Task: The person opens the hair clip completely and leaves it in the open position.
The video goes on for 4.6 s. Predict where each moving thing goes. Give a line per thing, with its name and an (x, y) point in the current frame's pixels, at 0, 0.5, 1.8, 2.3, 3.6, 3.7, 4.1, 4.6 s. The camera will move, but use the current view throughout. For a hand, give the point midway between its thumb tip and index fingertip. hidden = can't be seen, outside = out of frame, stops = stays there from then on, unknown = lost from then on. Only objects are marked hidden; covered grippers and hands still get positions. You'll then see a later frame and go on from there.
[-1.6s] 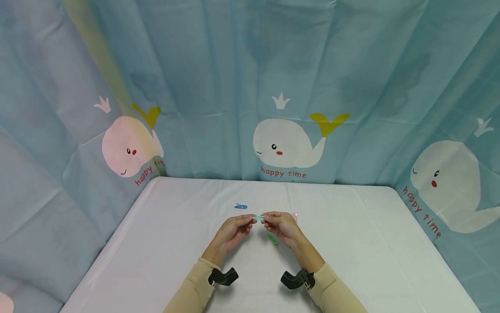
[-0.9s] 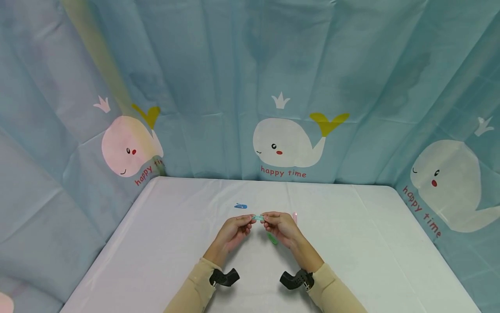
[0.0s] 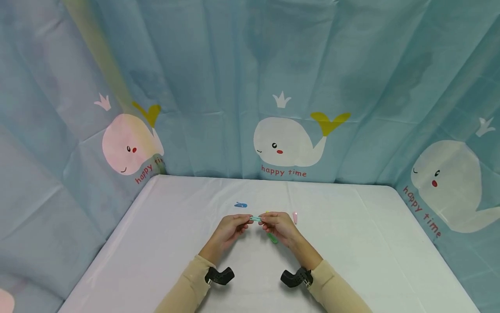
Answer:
teal hair clip: (255, 219) (250, 223) (238, 232) stops
left hand: (246, 219) (240, 222) (231, 232) (248, 227) (264, 238) stops
right hand: (254, 220) (248, 223) (246, 225) (264, 223) (272, 245) (273, 245) (275, 244) (275, 240)

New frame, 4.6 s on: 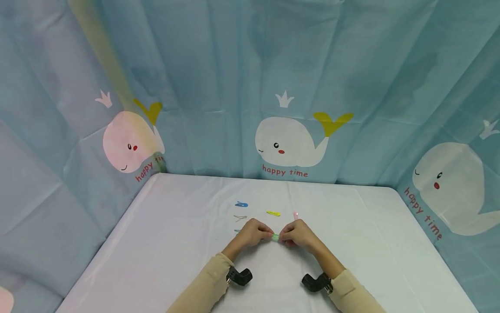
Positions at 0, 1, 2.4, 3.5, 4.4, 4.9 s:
green hair clip: (276, 237) (275, 227) (275, 224) (276, 222) (271, 205) (267, 203)
left hand: (268, 238) (267, 229) (266, 225) (267, 222) (262, 206) (259, 207)
right hand: (276, 241) (275, 227) (274, 223) (274, 222) (270, 203) (266, 201)

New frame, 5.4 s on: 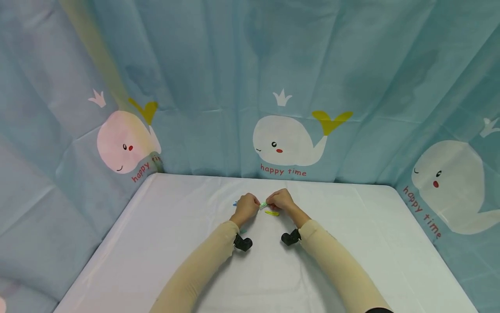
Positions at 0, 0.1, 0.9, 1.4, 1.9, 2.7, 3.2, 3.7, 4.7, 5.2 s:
yellow hair clip: (272, 213) (272, 213) (272, 213) (272, 213) (271, 216) (275, 221) stops
left hand: (253, 208) (253, 208) (261, 211) (262, 215) (262, 218) (267, 224) stops
right hand: (262, 203) (261, 203) (268, 206) (272, 216) (272, 218) (274, 220) stops

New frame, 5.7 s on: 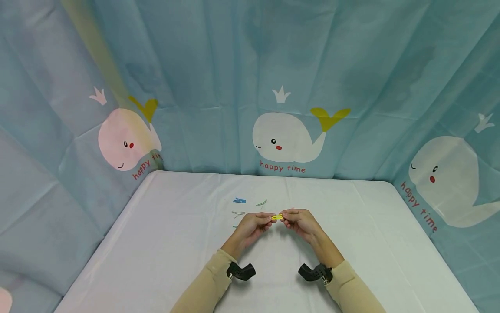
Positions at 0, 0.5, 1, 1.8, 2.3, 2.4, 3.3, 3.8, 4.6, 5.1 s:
yellow hair clip: (277, 217) (277, 217) (277, 216) (277, 215) (277, 214) (277, 214) (272, 218) (270, 221) stops
left hand: (269, 219) (269, 218) (269, 218) (270, 217) (269, 217) (269, 217) (264, 221) (261, 223) (266, 215) (280, 215)
right hand: (276, 216) (276, 216) (276, 215) (276, 214) (275, 213) (274, 213) (271, 217) (269, 220) (284, 207) (291, 203)

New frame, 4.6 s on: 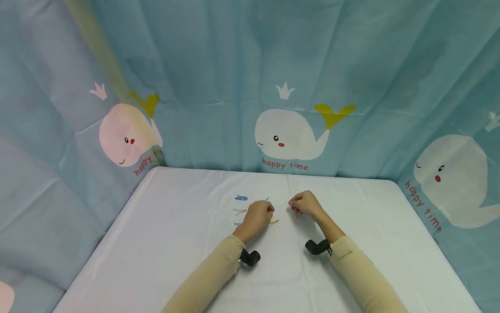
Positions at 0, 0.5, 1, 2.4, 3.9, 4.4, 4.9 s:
left hand: (268, 213) (282, 213) (291, 218) (288, 210) stops

